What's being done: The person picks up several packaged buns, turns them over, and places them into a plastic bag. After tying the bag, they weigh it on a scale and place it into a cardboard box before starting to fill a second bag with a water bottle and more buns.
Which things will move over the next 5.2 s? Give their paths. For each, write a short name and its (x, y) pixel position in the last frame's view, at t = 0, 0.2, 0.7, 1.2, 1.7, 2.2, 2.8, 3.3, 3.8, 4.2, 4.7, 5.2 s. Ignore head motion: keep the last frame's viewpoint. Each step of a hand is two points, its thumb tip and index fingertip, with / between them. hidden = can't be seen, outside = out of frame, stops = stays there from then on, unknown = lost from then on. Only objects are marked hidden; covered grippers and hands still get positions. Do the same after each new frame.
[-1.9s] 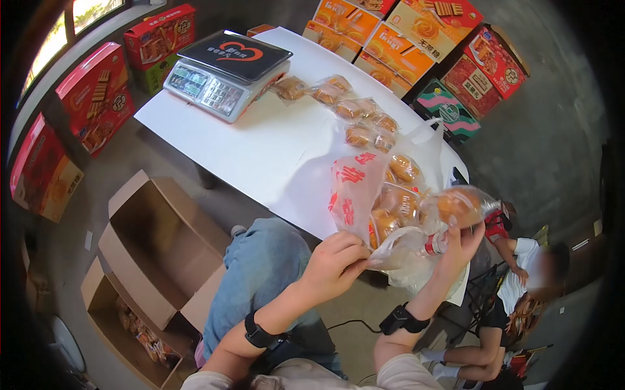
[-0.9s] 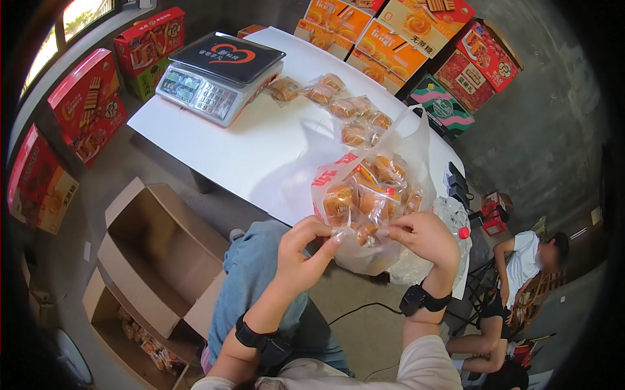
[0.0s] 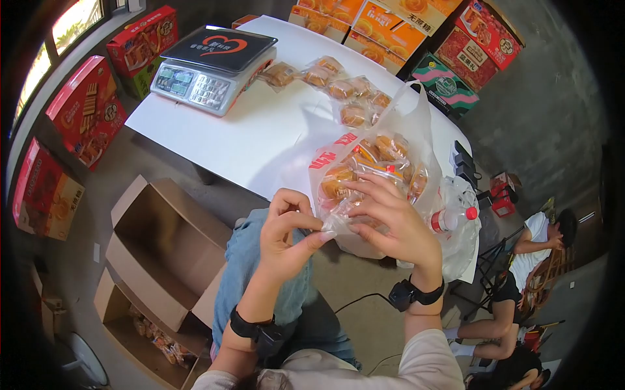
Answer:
translucent plastic bag of buns: (373, 177) (375, 177) (373, 174) (363, 179) (352, 178) (361, 172) (386, 217) (378, 222) (383, 223) (381, 218) (384, 215) (372, 204)
left hand: (330, 238)/(319, 227) (337, 241)/(323, 206) (366, 258)/(383, 232) (366, 252)/(373, 248) (364, 251)/(374, 248) (343, 229)/(352, 232) (364, 173)/(371, 178) (337, 177)/(376, 190) (347, 175)/(378, 196) (361, 195)/(373, 187) (380, 209)/(380, 182) (393, 232)/(398, 199)
right hand: (359, 227)/(357, 214) (372, 218)/(372, 207) (330, 289)/(328, 281) (426, 177)/(418, 157) (363, 97)/(375, 88) (423, 62)/(416, 73) (463, 165)/(448, 164) (441, 201)/(436, 166) (453, 211)/(461, 171) (453, 214)/(463, 176) (442, 210)/(443, 179) (396, 223)/(394, 213)

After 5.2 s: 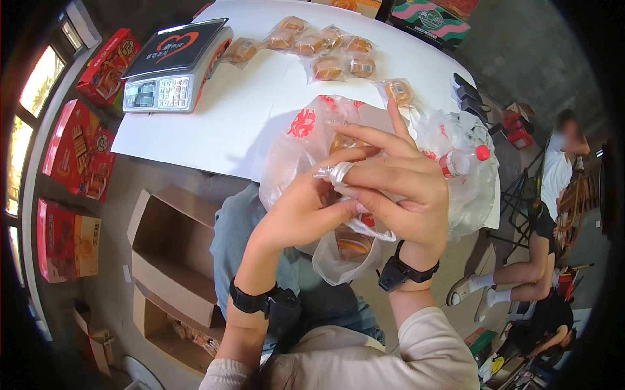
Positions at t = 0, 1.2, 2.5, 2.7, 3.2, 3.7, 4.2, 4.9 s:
translucent plastic bag of buns: (322, 171) (324, 178) (336, 178) (334, 179) (331, 182) (334, 181) (340, 175) (321, 149)
left hand: (363, 200)/(364, 155) (338, 169)/(358, 162) (318, 167)/(320, 156) (316, 164)/(313, 152) (319, 167)/(314, 161) (309, 158)/(311, 152) (265, 131)/(267, 131) (175, 145)/(175, 133)
right hand: (356, 191)/(346, 180) (383, 154)/(370, 154) (350, 187)/(347, 169) (341, 188)/(345, 173) (353, 187)/(346, 177) (354, 197)/(335, 174) (405, 212)/(386, 212) (366, 33)/(353, 50)

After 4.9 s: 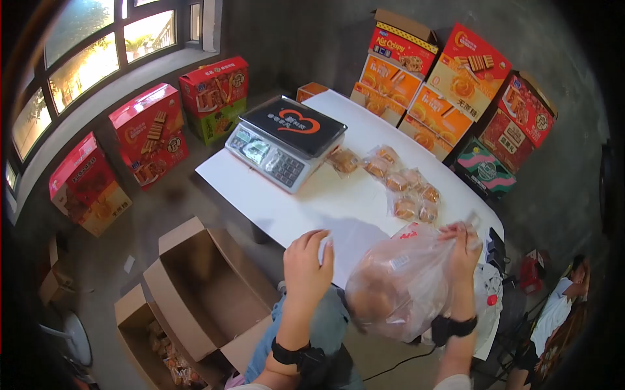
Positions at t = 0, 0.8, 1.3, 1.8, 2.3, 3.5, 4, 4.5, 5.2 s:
translucent plastic bag of buns: (402, 280) (303, 96) (292, 109) stops
left hand: (333, 245)/(330, 234) (303, 254)/(292, 246) (303, 255)/(292, 248) (348, 266)/(340, 258) (366, 269)/(368, 265) (369, 283)/(375, 277) (370, 274)/(372, 266) (371, 270)/(373, 258) (367, 266)/(367, 258)
right hand: (461, 224)/(450, 230) (355, 40)/(349, 47) (321, 70)/(319, 73) (281, 172)/(277, 166) (277, 170)/(275, 148) (304, 165)/(311, 173) (291, 159)/(308, 172) (290, 160)/(308, 178) (290, 164)/(311, 180)

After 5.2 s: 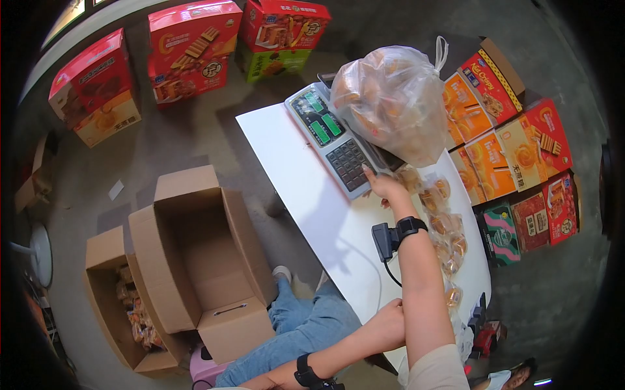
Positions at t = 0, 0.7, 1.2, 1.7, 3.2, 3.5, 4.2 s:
translucent plastic bag of buns: (389, 103) (389, 103) (389, 106) (389, 126) (199, 228) (199, 223) (200, 244)
left hand: (416, 332)/(420, 324) (373, 272)/(366, 261) (384, 275)/(376, 268) (403, 302)/(394, 300) (304, 253)/(305, 240) (299, 250)/(298, 240) (298, 244)/(297, 237)
right hand: (364, 166)/(373, 191) (465, 88)/(463, 99) (430, 86)/(427, 91) (464, 48)/(441, 43) (175, 241)/(175, 241) (176, 227)/(176, 226) (196, 223)/(197, 221)

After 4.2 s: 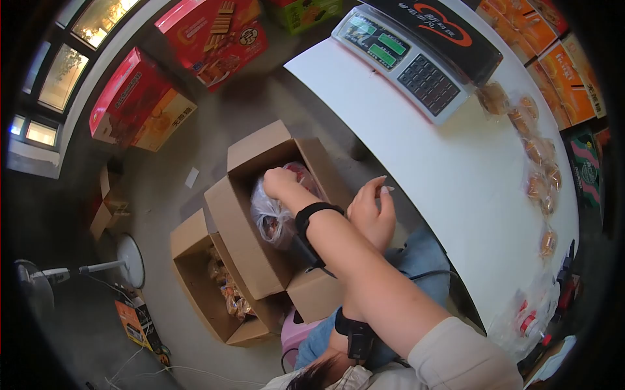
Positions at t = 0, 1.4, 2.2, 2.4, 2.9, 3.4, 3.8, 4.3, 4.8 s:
translucent plastic bag of buns: (281, 207) (294, 216) stops
water bottle with red cap: (530, 325) (530, 325) (518, 310) (531, 332) (515, 338) (529, 331) (530, 332) (536, 345) (536, 345)
empty plastic bag with red print: (520, 310) (520, 310) (482, 272) (501, 279) (529, 243) (528, 245) (530, 239) (546, 269) (516, 281)
bunch of crumpled clear plastic bags: (520, 327) (520, 327) (505, 337) (492, 338) (504, 332) (516, 325) (517, 326) (532, 345) (532, 345)
left hand: (383, 190)/(382, 181) (487, 292)/(492, 271) (476, 323)/(474, 309) (496, 310)/(482, 302) (527, 292)/(512, 284) (526, 291)/(508, 286) (525, 293)/(509, 283) (509, 330)/(515, 318) (500, 326)/(509, 324)
right hand: (270, 186)/(271, 183) (543, 350)/(552, 355) (520, 322)/(530, 317) (533, 353)/(539, 345) (516, 348)/(526, 343) (532, 336)/(538, 338) (534, 336)/(540, 338) (533, 353)/(537, 336) (534, 343)/(548, 327)

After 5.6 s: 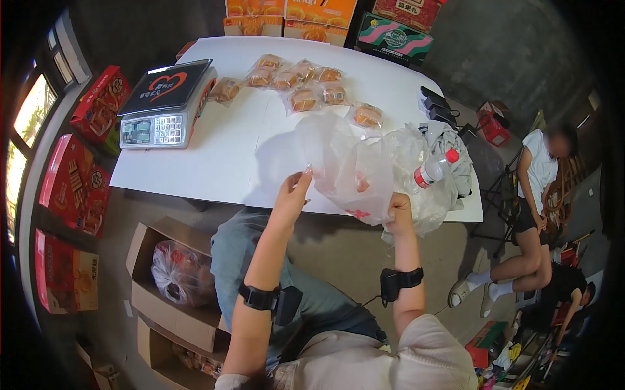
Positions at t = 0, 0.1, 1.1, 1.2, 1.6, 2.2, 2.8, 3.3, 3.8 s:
packaged bun: (366, 116) (366, 116) (366, 116) (366, 116) (366, 116) (364, 115) (368, 118) (340, 154) (301, 194)
empty plastic bag with red print: (350, 174) (344, 178) (289, 83) (280, 56) (243, 121) (249, 126) (255, 128) (256, 134) (257, 142)
left hand: (307, 171)/(302, 172) (305, 169)/(307, 176) (155, 166)/(157, 152) (195, 190)/(198, 181) (175, 194)/(181, 189) (201, 196)/(203, 185) (223, 199)/(222, 183) (239, 202)/(233, 180) (231, 212)/(223, 189)
right hand: (382, 214)/(386, 218) (377, 211)/(378, 216) (424, 175)/(429, 145) (322, 178)/(322, 163) (319, 156)/(312, 160) (359, 118)/(370, 94) (394, 111)/(367, 106) (388, 153)/(343, 131) (354, 186)/(304, 162)

